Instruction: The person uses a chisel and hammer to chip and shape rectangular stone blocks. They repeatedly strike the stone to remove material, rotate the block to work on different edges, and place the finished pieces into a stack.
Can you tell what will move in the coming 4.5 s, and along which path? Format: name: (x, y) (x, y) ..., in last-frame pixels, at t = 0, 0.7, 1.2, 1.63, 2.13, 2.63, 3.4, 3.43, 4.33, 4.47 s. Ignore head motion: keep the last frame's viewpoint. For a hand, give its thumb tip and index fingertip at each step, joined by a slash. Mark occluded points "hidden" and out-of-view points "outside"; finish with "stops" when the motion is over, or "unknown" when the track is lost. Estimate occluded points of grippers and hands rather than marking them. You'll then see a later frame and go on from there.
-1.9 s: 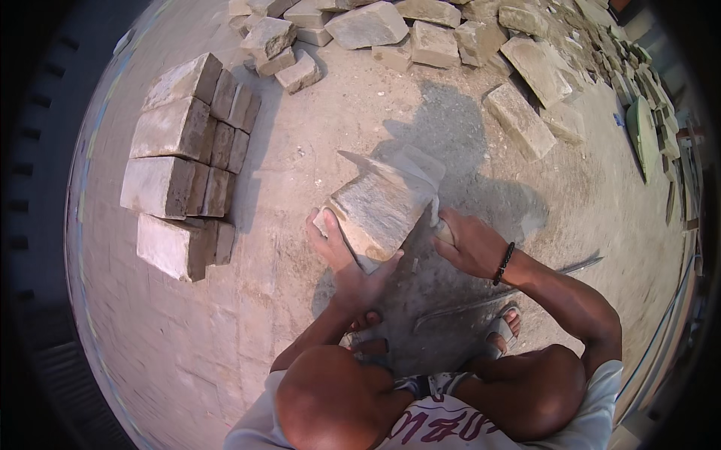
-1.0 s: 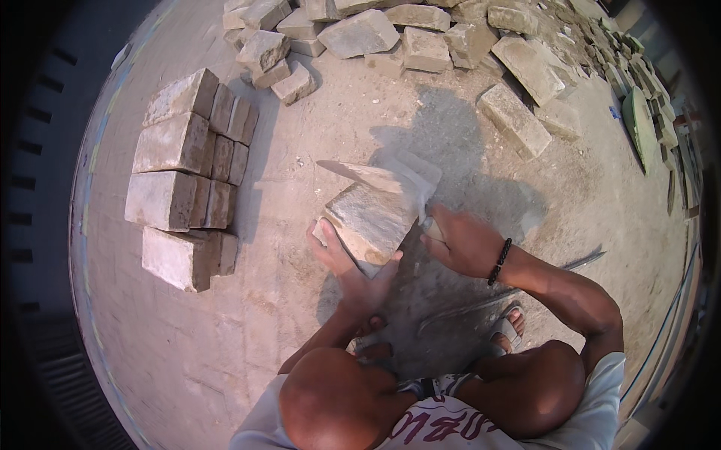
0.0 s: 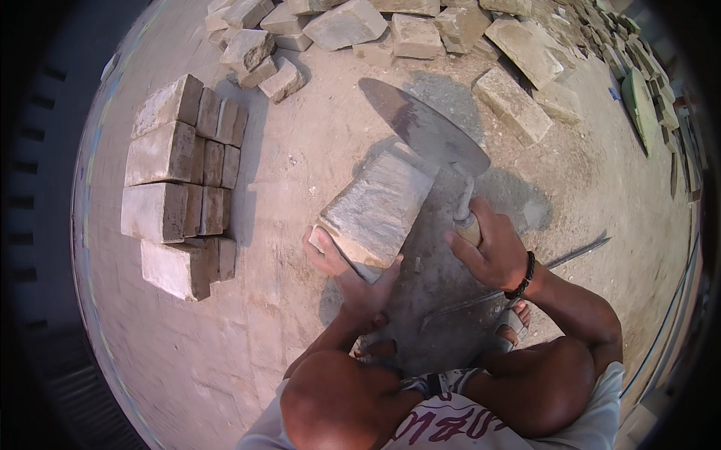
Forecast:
metal trowel with wooden handle: (442, 141) (437, 195) (434, 157) (428, 195) (422, 204) (431, 172) (408, 203) (415, 222) (418, 265) (445, 194)
pale rectangular stone block: (375, 211) (379, 215) (374, 217) (370, 219) (374, 221) (369, 218) (364, 228) (365, 227) (372, 211) (378, 209)
right hand: (449, 234)/(460, 212) (461, 243)/(471, 228) (452, 243)/(462, 219) (446, 251)/(456, 227) (454, 249)/(464, 228) (450, 257)/(464, 235) (445, 280)/(449, 251) (450, 279)/(454, 253) (436, 288)/(445, 269) (454, 253)/(464, 237)

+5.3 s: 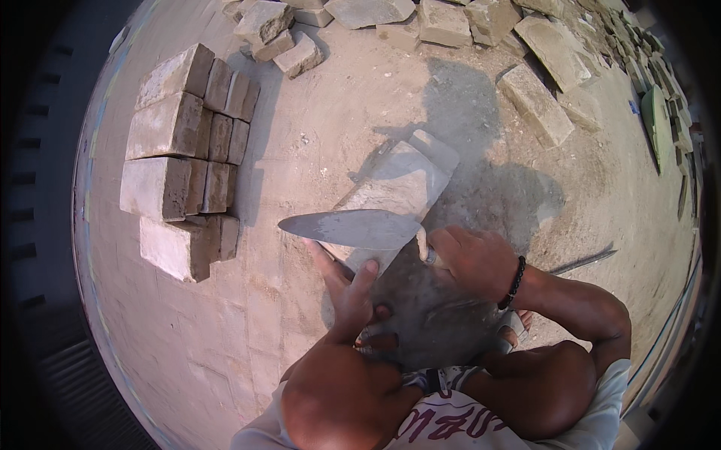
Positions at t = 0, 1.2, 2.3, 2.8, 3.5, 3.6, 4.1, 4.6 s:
metal trowel with wooden handle: (372, 229) (436, 143) (393, 174) (383, 195) (431, 167) (421, 191) (445, 165) (469, 149)
pale rectangular stone block: (381, 202) (383, 209) (374, 216) (370, 219) (376, 213) (371, 215) (366, 223) (351, 248)
left hand: (371, 262)/(311, 234) (348, 255)/(320, 229) (343, 262)/(317, 228) (341, 259)/(321, 227) (334, 244)/(341, 230) (337, 241)/(349, 230) (331, 247)/(341, 229) (315, 278)/(309, 252)
right hand: (442, 248)/(447, 225) (459, 229)/(472, 205) (434, 246)/(444, 225) (426, 259)/(436, 231) (469, 221)/(476, 202) (472, 221)/(479, 203) (464, 231)/(471, 217) (490, 215)/(495, 212)

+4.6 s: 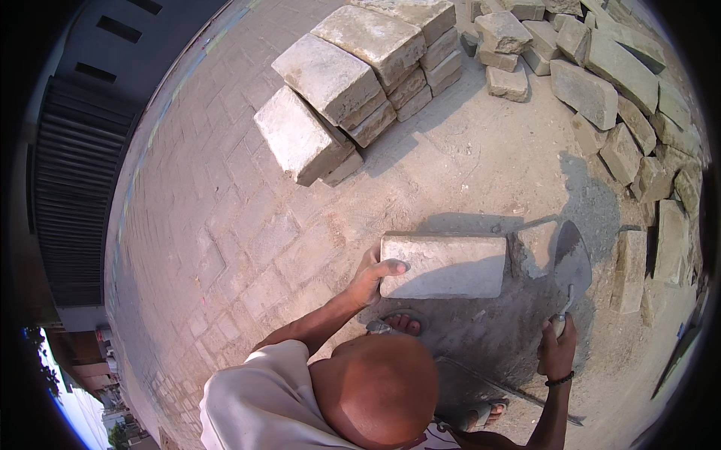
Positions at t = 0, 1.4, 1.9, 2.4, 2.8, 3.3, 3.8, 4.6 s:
metal trowel with wooden handle: (572, 268) (551, 315) (558, 349) (558, 401) (521, 449) (583, 398) (605, 332) (597, 327)
pale rectangular stone block: (443, 267) (286, 123) (294, 128) (286, 126) stops
pale rectangular stone block: (630, 271) (630, 271) (630, 271) (630, 271) (625, 268) (635, 328) (633, 335) (616, 314)
left hand: (402, 267)/(407, 241) (321, 155)/(260, 143) (310, 142)/(261, 132) (564, 255)/(608, 227) (606, 229)/(643, 238) (612, 316)/(646, 297) (612, 330)/(646, 257) (584, 308)/(606, 281)
right hand: (546, 326)/(550, 327) (530, 365)/(540, 359) (529, 394)/(542, 384) (525, 431)/(530, 430) outside (546, 425)/(557, 419) (577, 359)/(585, 349) (572, 367)/(580, 356)

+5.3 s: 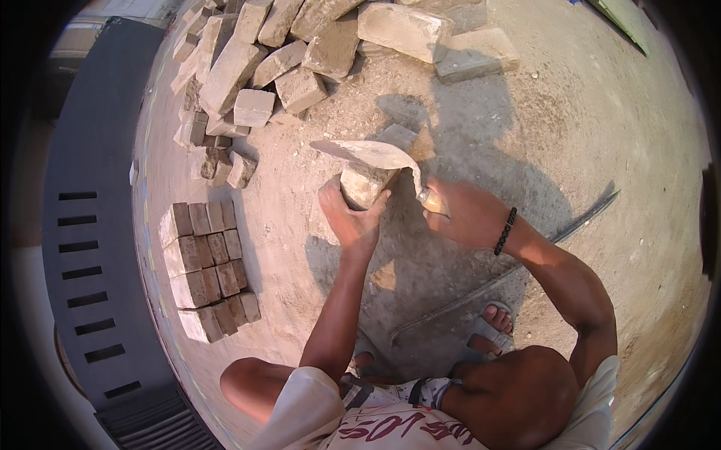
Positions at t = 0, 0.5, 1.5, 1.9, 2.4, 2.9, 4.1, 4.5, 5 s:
metal trowel with wooden handle: (381, 155) (450, 103) (399, 140) (413, 110) (382, 120) (396, 125) (440, 97) (411, 140) (417, 135)
left hand: (388, 194)/(342, 172) (394, 204)/(351, 183) stops
right hand: (432, 211)/(438, 190) (438, 197)/(442, 174) (425, 199)/(428, 175) (420, 200)/(425, 176) (420, 201)/(428, 183) (428, 197)/(434, 175) (425, 199)/(429, 180) (434, 204)/(440, 185) (433, 212)/(446, 194)

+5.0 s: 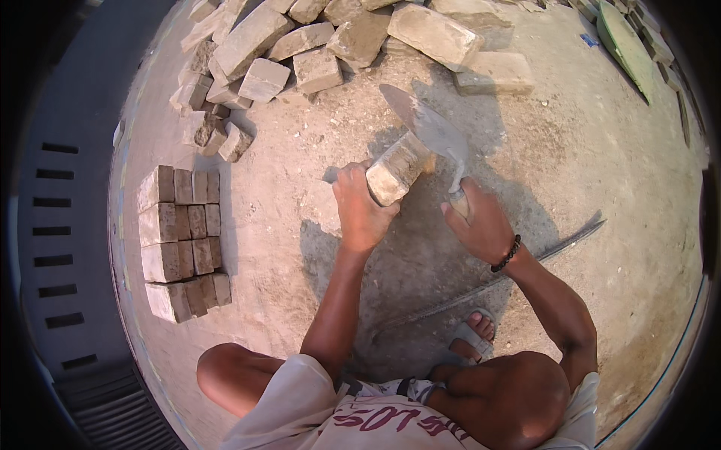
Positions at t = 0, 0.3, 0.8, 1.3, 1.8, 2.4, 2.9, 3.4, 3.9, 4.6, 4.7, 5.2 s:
metal trowel with wooden handle: (439, 135) (450, 144) (494, 168) (442, 247) (465, 133) (456, 119) (428, 143) (314, 211) (299, 168) (311, 189) (336, 107) (337, 184)
pale rectangular stone block: (398, 168) (396, 168) (422, 201) (424, 208) (424, 208) (422, 204) (368, 199) (295, 221) (287, 227) (289, 231) (286, 228) (294, 223)
left hand: (395, 199)/(370, 162) (393, 207)/(369, 173) (426, 259)/(421, 226) (386, 253)/(372, 236) (387, 260)/(384, 258) (412, 225)/(389, 226) (371, 210)/(329, 184) (292, 240)/(255, 222) (290, 241)/(252, 229) (303, 243)/(262, 234) (302, 242)/(259, 233) (310, 239)/(264, 228)
right hand: (443, 211)/(456, 197) (447, 214)/(460, 203) (490, 225)/(499, 209) (486, 249)/(485, 233) (494, 175)/(492, 164) (459, 175)/(464, 157) (433, 205)/(437, 196) (355, 259)/(355, 239) (344, 224)/(347, 197) (351, 238)/(356, 218) (337, 233)/(343, 206) (361, 228)/(370, 211)

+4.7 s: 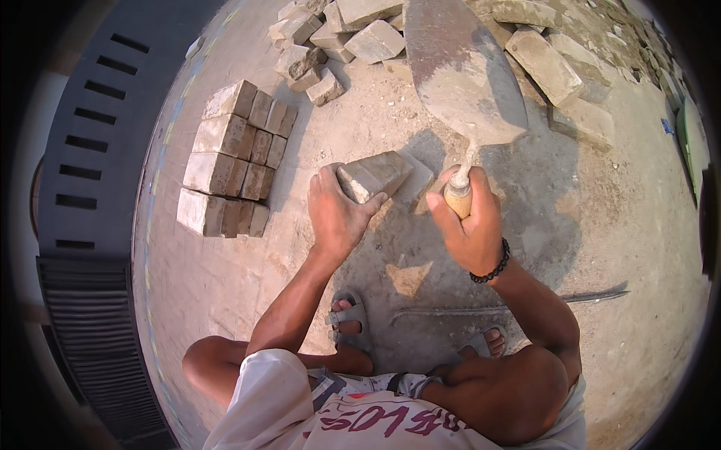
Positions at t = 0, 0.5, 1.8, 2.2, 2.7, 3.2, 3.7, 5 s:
metal trowel with wooden handle: (471, 90) (430, 158) (415, 109) (446, 128) (451, 118) (414, 112) (399, 126) (407, 153)
right hand: (429, 198)/(442, 177) (437, 207)/(449, 195) (423, 185)/(432, 180) (434, 184)/(438, 177) (430, 190)/(439, 183) (422, 186)/(433, 182) (420, 186)/(426, 178) (420, 196)/(428, 190)

